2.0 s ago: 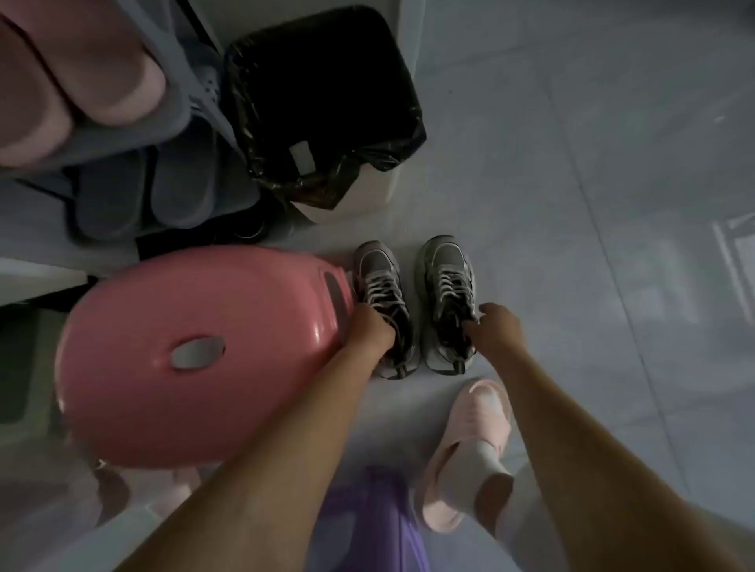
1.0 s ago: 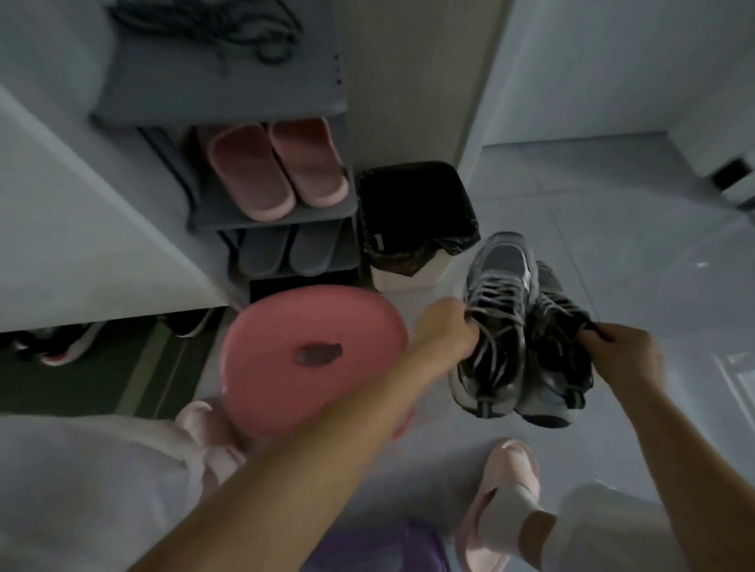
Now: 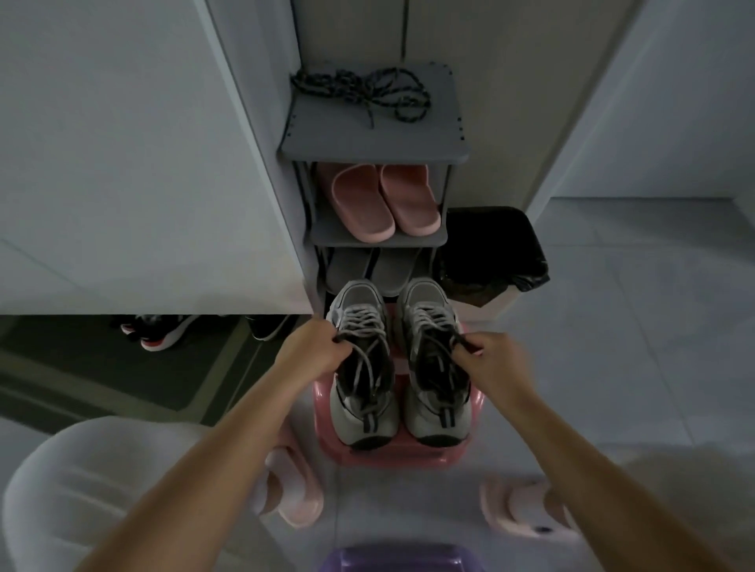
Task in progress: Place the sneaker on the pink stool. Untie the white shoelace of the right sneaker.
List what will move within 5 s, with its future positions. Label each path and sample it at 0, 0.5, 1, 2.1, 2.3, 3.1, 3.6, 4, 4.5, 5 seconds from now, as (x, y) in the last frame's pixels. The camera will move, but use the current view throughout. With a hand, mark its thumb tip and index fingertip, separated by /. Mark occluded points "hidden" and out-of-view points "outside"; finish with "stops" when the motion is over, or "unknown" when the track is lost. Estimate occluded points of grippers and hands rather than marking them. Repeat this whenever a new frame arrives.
white shoelace: (432, 318) (432, 318) (432, 318) (457, 235) (456, 244) (470, 258) (462, 257) (477, 263) (460, 260) (453, 266)
left hand: (344, 344)/(331, 358) (393, 349)/(360, 309) (364, 360)/(352, 314) (432, 336)/(418, 313) (430, 332)/(419, 312) (425, 338)/(416, 312) (422, 334)/(412, 310) (420, 334)/(414, 310) (412, 328)/(407, 324) (413, 311)/(408, 313)
right hand: (454, 347)/(462, 365) (439, 365)/(456, 341) (443, 363)/(454, 337) (450, 309)/(457, 315) (445, 326)/(460, 336) (451, 322)/(459, 333) (446, 313)/(468, 330) (477, 303)/(475, 306) (461, 309)/(472, 325) (450, 345)/(449, 328)

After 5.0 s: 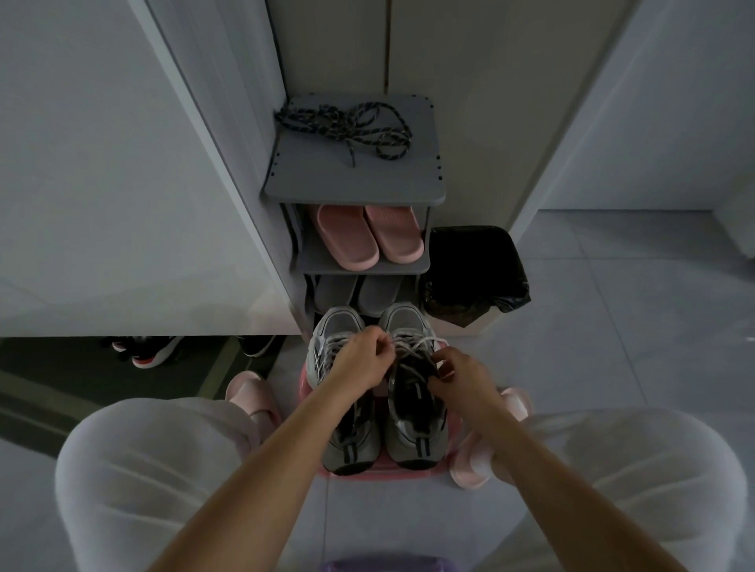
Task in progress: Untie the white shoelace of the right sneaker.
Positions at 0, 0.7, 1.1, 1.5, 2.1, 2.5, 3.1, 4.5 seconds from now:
white shoelace: (414, 346) (412, 346) (414, 343) (406, 336) (382, 330) (385, 329) (410, 345) (417, 340)
left hand: (395, 343)/(390, 344) (389, 343)/(378, 354) (399, 352)/(388, 364) (393, 350)/(382, 361) (338, 301)/(347, 309) (330, 299)/(324, 317) (408, 370)/(395, 334) (409, 362)/(396, 354)
right hand: (430, 377)/(430, 358) (428, 375)/(429, 356) (428, 377)/(429, 357) (427, 376)/(427, 356) (428, 378)/(428, 355) (428, 377)/(429, 355) (422, 349)/(424, 361) (427, 348)/(435, 363)

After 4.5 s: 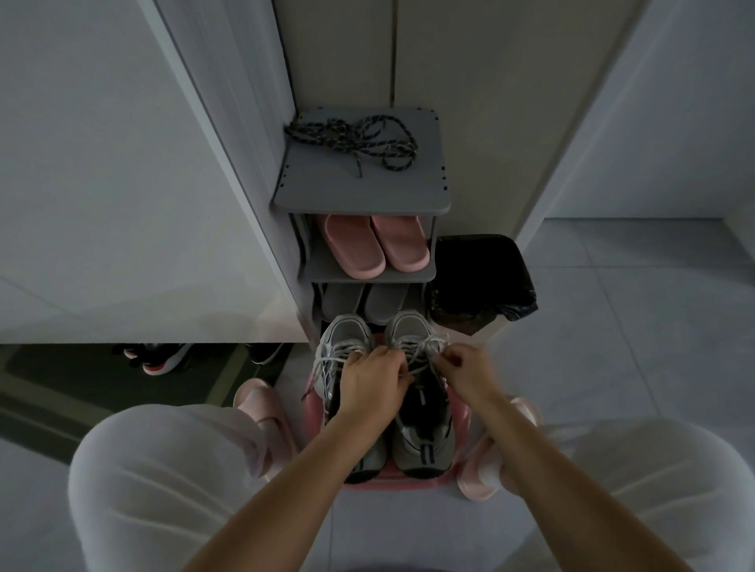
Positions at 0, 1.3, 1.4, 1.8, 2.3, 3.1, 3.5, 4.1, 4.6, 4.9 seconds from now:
white shoelace: (422, 348) (437, 339) (429, 344) (433, 350) (441, 347) (430, 348) (422, 351) (419, 348) (415, 343) (413, 342)
left hand: (415, 369)/(402, 362) (406, 367)/(398, 352) (406, 367)/(398, 353) (404, 368)/(397, 351) (403, 368)/(398, 353) (408, 364)/(399, 356) (398, 346)/(396, 349) (396, 329)/(388, 336) (384, 327)/(382, 336) (395, 346)/(389, 355)
right hand: (433, 356)/(441, 371) (439, 358)/(439, 362) (429, 363)/(430, 366) (462, 340)/(458, 344) (507, 333)/(496, 335) (462, 343)/(454, 362) (434, 398)/(430, 363) stops

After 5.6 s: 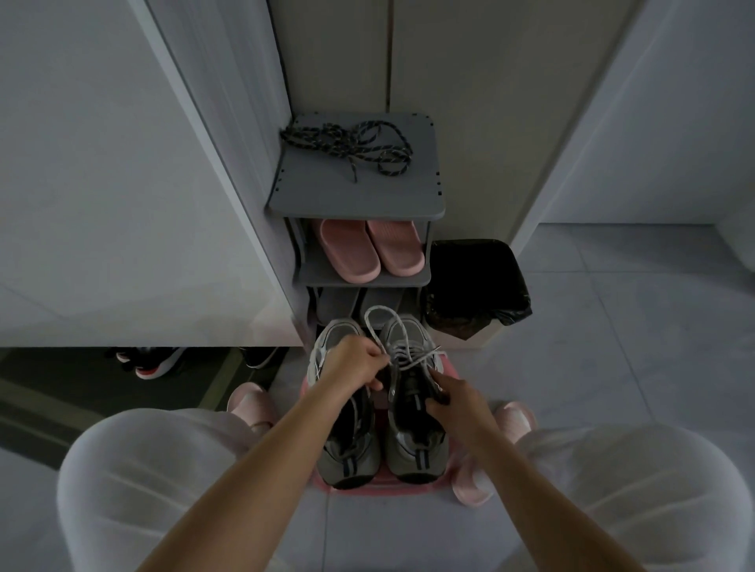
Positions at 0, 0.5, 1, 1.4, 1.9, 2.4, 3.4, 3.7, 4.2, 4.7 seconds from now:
white shoelace: (398, 343) (385, 330) (390, 330) (416, 352) (409, 354) (408, 353) (411, 350) (426, 344) stops
left hand: (388, 356)/(386, 363) (341, 303)/(346, 311) (332, 300)/(329, 293) (407, 359)/(408, 330) (405, 367)/(386, 362) (411, 371)/(392, 350) (405, 368)/(390, 364) (406, 366)/(391, 351) stops
right hand: (428, 401)/(423, 365) (429, 400)/(421, 369) (414, 377)/(425, 388) (435, 359)/(432, 359) (419, 358)/(429, 375) (416, 354)/(422, 362) (415, 355)/(430, 364) (441, 325)/(445, 337) (455, 323)/(454, 333) (451, 326)/(453, 337)

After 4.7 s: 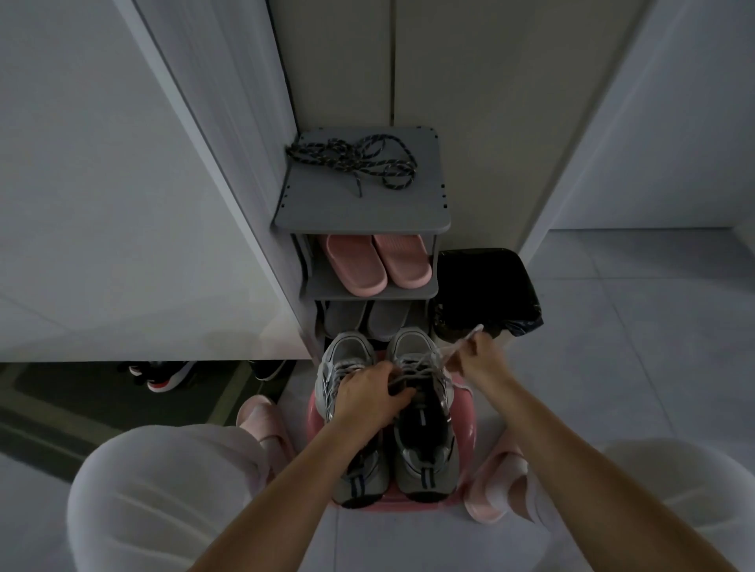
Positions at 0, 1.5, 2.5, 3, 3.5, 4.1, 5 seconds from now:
white shoelace: (438, 360) (422, 367) (424, 366) (419, 361) (416, 358) (406, 350) (398, 356)
left hand: (415, 384)/(398, 366) (403, 369)/(400, 368) (398, 338)/(391, 341) (389, 341)/(382, 347) (384, 339)/(380, 350) (369, 318)/(366, 331) (344, 332)/(349, 334)
right hand: (460, 339)/(461, 350) (429, 388)/(437, 400) (440, 423)/(435, 383) (434, 413)/(441, 380) (431, 411)/(437, 385) stops

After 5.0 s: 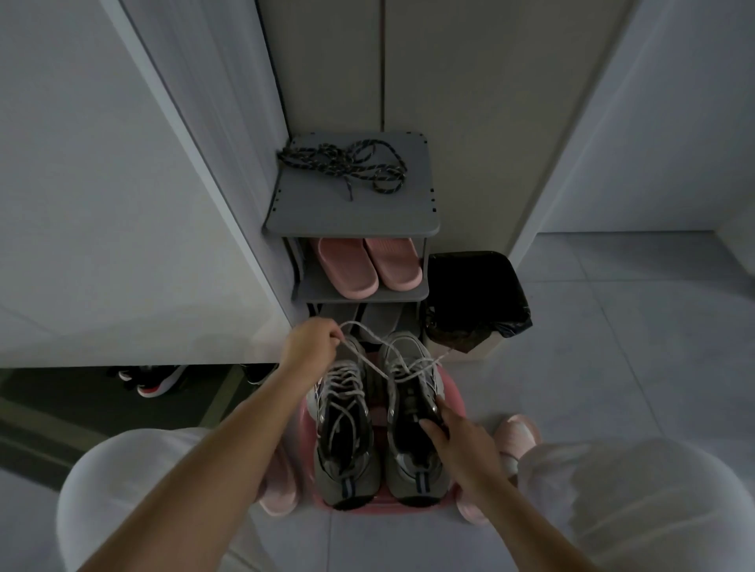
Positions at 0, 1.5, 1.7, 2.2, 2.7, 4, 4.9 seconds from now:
white shoelace: (389, 357) (402, 363) (402, 363) (406, 362) (413, 364) (405, 363) (416, 362)
left hand: (335, 335)/(340, 336) (359, 349)/(363, 353) (356, 360)/(363, 365) (385, 369)/(388, 367) (398, 376)/(386, 345) (410, 395)/(393, 362) (410, 393)/(392, 364)
right hand: (421, 414)/(429, 388) (420, 414)/(429, 389) (420, 413)/(431, 385) (422, 414)/(431, 385) (439, 381)/(436, 402) (417, 350)/(423, 354) (437, 352)/(439, 363)

